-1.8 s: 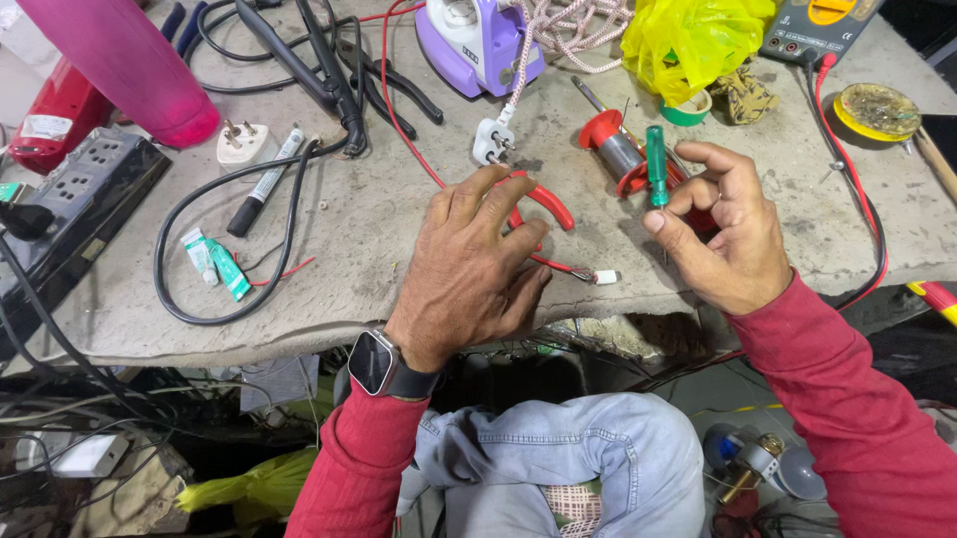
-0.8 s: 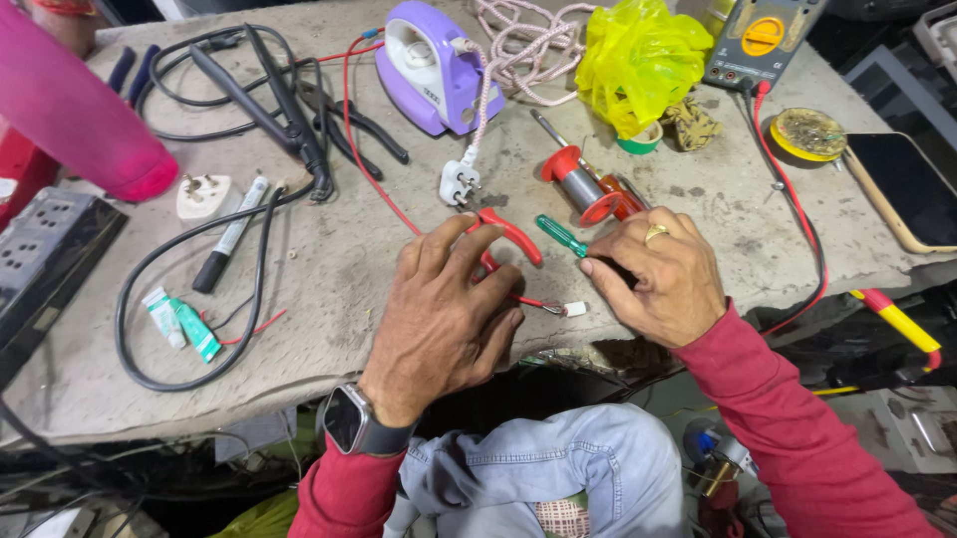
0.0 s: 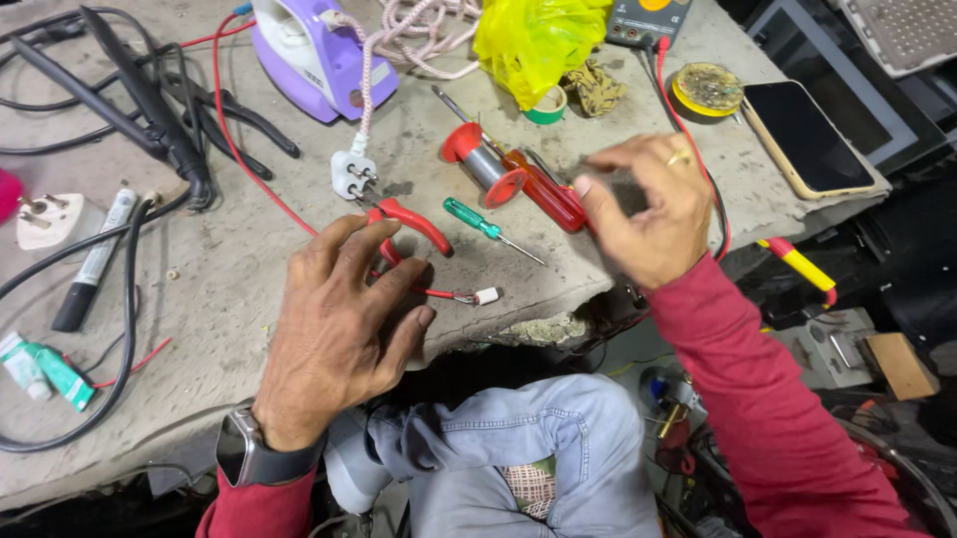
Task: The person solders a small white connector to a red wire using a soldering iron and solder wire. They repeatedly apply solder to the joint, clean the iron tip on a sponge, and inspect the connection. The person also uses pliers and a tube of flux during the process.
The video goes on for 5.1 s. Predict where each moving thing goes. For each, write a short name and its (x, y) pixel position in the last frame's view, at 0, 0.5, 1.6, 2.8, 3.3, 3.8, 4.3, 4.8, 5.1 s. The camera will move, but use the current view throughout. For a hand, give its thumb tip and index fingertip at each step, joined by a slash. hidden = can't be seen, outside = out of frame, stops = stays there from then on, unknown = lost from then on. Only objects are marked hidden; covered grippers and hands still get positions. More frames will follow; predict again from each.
round yellow flux tin: (706, 91) (692, 85) (623, 165) stops
red spool of solder wire: (483, 164) (483, 164) (618, 91) (689, 151) stops
yellow and red soldering iron: (781, 248) (781, 248) hidden (789, 247) outside (759, 153) (828, 179) (764, 267) (791, 269)
left hand: (424, 320)/(422, 269) (424, 318)/(419, 267) (422, 316)/(415, 265) (435, 312)/(437, 255) (425, 319)/(427, 271) (421, 319)/(421, 270) (427, 319)/(425, 268) (435, 311)/(435, 265) (436, 313)/(434, 269)
right hand: (591, 188)/(602, 171) (669, 116)/(726, 43) (624, 62)/(630, 48) (824, 269)/(799, 267) outside (770, 140)/(780, 141) (892, 159)/(841, 180) (804, 246)/(778, 268) (831, 255)/(799, 268)

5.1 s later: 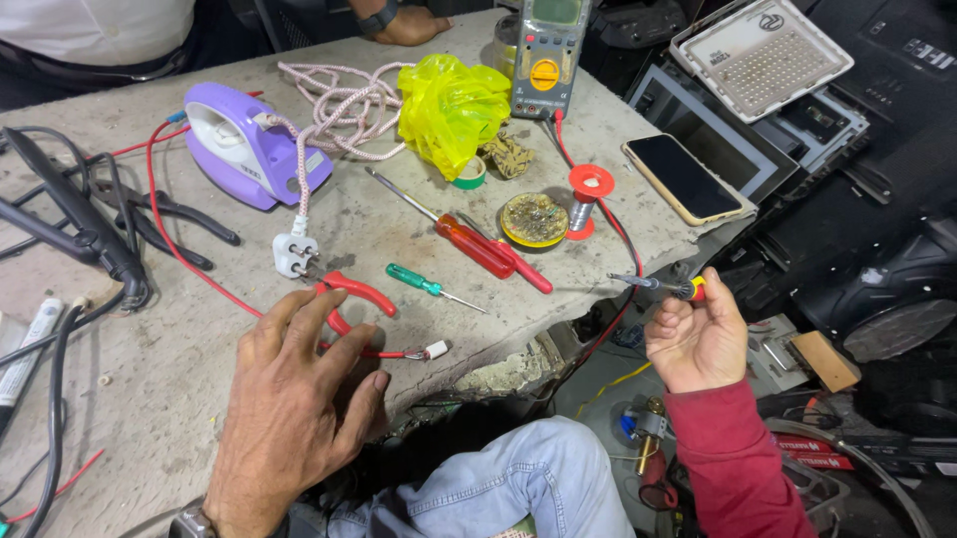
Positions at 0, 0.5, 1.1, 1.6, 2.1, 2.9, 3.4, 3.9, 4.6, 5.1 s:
yellow and red soldering iron: (691, 290) (732, 270) (622, 281) (618, 269) (616, 273) (483, 324) (482, 320) (491, 321) (543, 336) (499, 322)
red wire: (212, 284) (212, 284) (212, 284) (235, 308) (244, 311) (246, 310) (246, 307) stops
left hand: (379, 381)/(372, 339) (380, 379)/(372, 331) (369, 385)/(354, 341) (369, 374)/(372, 344) (385, 375)/(388, 364) (396, 372)/(390, 355) (395, 372)/(392, 355) (397, 373)/(391, 358) (416, 374)/(410, 359) (432, 376)/(423, 361)
right hand: (717, 274)/(695, 288) (764, 266)/(737, 264) (668, 270)/(628, 292) (658, 247)/(624, 277) (655, 251)/(623, 280) (451, 362)/(476, 319) (444, 366)/(480, 313) (442, 369)/(490, 316) (495, 376)/(545, 326) (456, 362)/(501, 310)

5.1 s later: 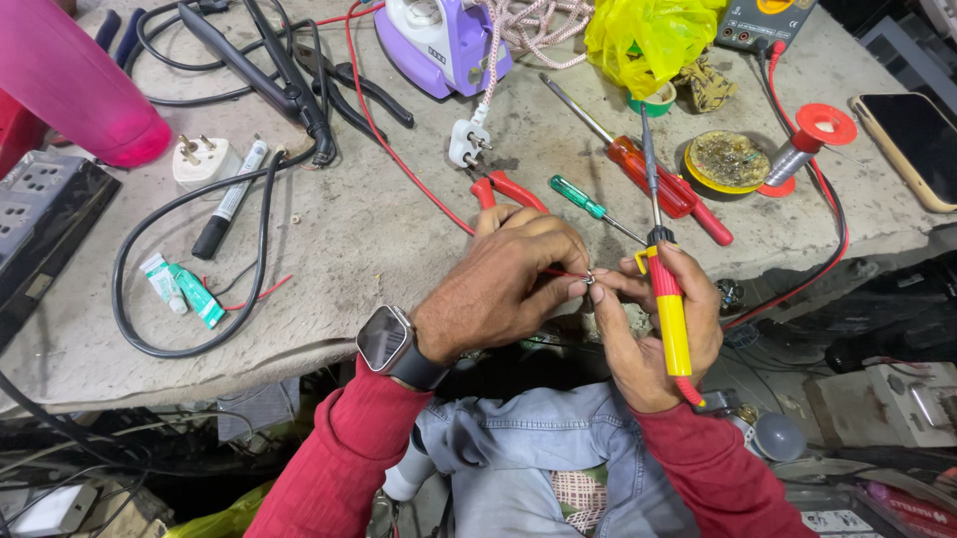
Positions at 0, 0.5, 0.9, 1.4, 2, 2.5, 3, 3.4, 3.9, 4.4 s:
yellow and red soldering iron: (661, 262) (675, 259) (806, 295) (869, 166) (777, 278) (765, 281) (759, 276) (757, 274) (754, 273) (786, 272)
small white connector: (589, 276) (595, 275) (601, 279) (596, 278) (589, 259) (586, 256) (583, 255) stops
left hand: (580, 295)/(575, 279) (588, 292)/(585, 276) (596, 301)/(586, 286) (589, 304)/(580, 288) (582, 284)/(580, 273) (584, 279)/(579, 267) (580, 278)/(580, 267) (575, 279)/(579, 265) stops
right hand: (599, 291)/(670, 248) (619, 294)/(687, 245) (808, 328)/(826, 302) (914, 172)/(900, 182) (817, 279)/(783, 279) (812, 261)/(779, 277) (803, 255)/(774, 272) (800, 252)/(771, 270) (795, 245)/(766, 263) (839, 257)/(792, 282)

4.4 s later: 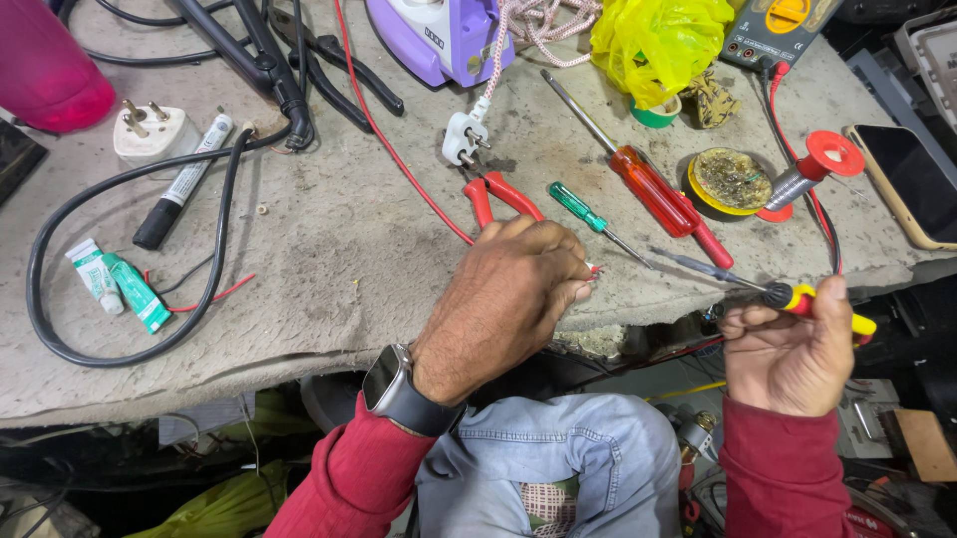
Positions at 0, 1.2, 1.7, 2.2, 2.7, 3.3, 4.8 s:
yellow and red soldering iron: (787, 297) (752, 335) (754, 335) (754, 335) (753, 333) (754, 333) (741, 116)
right hand: (842, 287)/(792, 308) (750, 364)/(775, 337) (751, 362)/(776, 335) (751, 362)/(774, 335) (759, 364)/(775, 334) (758, 363)/(774, 334) (710, 212)/(743, 64)

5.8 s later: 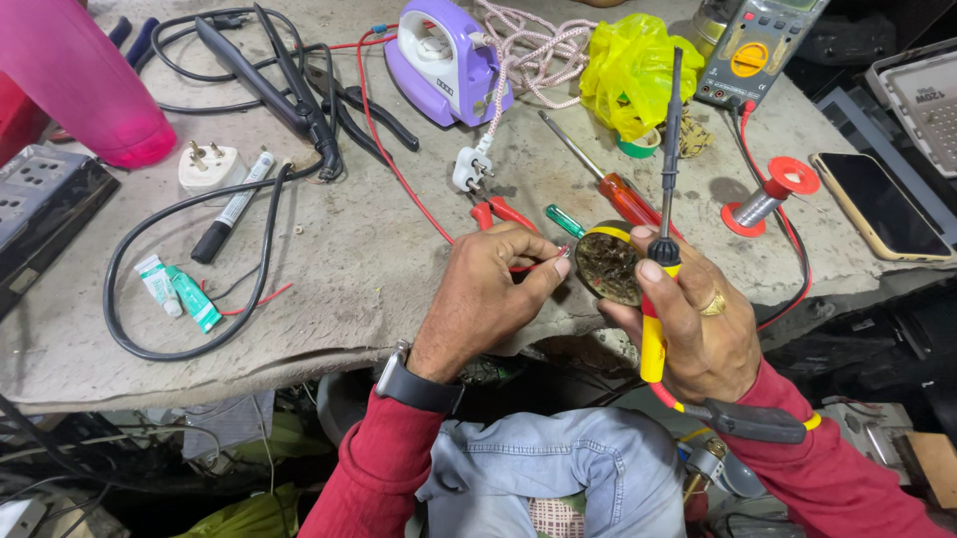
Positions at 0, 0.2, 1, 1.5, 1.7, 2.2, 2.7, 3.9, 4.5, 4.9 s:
round yellow flux tin: (612, 262) (604, 265) (586, 271) (619, 253) (680, 240) (747, 206) (723, 211) stops
yellow and red soldering iron: (662, 263) (649, 271) (604, 308) (663, 256) (771, 224) (885, 180) (850, 206) outside (934, 342) (934, 342)
red wire: (410, 193) (407, 195) (397, 198) (398, 199) (403, 198) (425, 197) (429, 194) (491, 172) (500, 242) (500, 242)
small white connector: (564, 253) (562, 253) (555, 254) (562, 253) (560, 257) (569, 267) (579, 277) stops
left hand: (562, 264)/(556, 258) (561, 265)/(554, 256) (555, 265)/(544, 262) (556, 267)/(547, 261) (557, 271)/(549, 265) (567, 285)/(561, 273) (566, 298)/(569, 282) (563, 272)/(567, 246) (522, 255)/(486, 231) (553, 449)/(488, 408)
right hand: (609, 301)/(643, 266) (605, 301)/(636, 271) (591, 307)/(605, 309) (608, 292)/(671, 255) (645, 282)/(784, 221) (711, 239)/(856, 188) (727, 241)/(831, 211) outside/(917, 334) (686, 481)/(699, 466) (621, 488)/(645, 472)

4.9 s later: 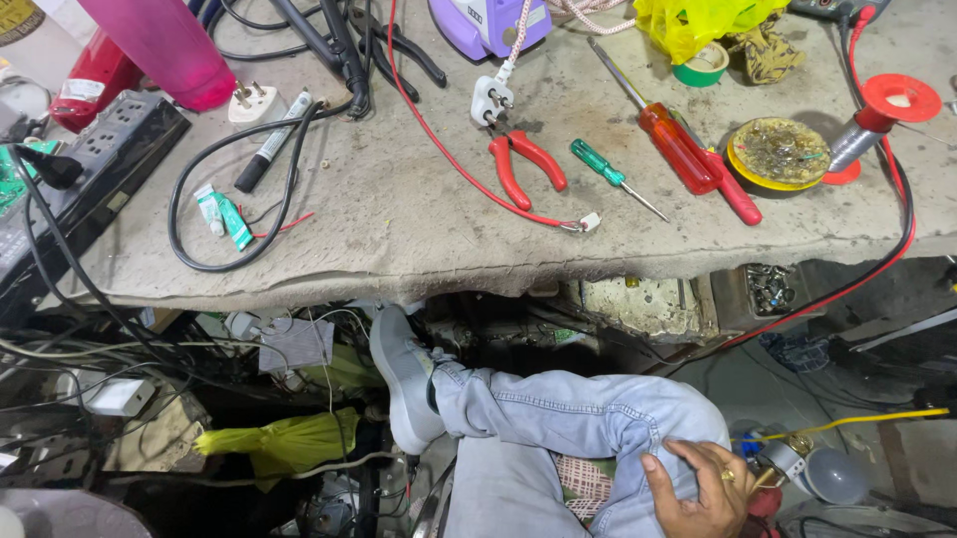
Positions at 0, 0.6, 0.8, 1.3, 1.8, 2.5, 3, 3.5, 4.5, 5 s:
red spool of solder wire: (864, 131) (864, 131) (864, 131) (864, 131) (864, 131) (605, 470) (576, 495) (560, 487) (552, 472) (551, 477)
left hand: (496, 363)/(433, 314) (498, 424)/(417, 358) (495, 445)/(413, 380) (527, 477)/(446, 411) (557, 483)/(526, 438) (600, 518)/(563, 442) (592, 505)/(566, 462) (587, 491)/(575, 466) (572, 478)/(558, 442) (574, 481)/(558, 446)
right hand: (643, 457)/(670, 444) (640, 463)/(669, 448) (643, 463)/(671, 447) (656, 449)/(682, 437) (852, 153)/outside (592, 478)/(612, 394) (606, 487)/(611, 465) (614, 489)/(634, 479) (613, 471)/(640, 468) (607, 469)/(627, 464)

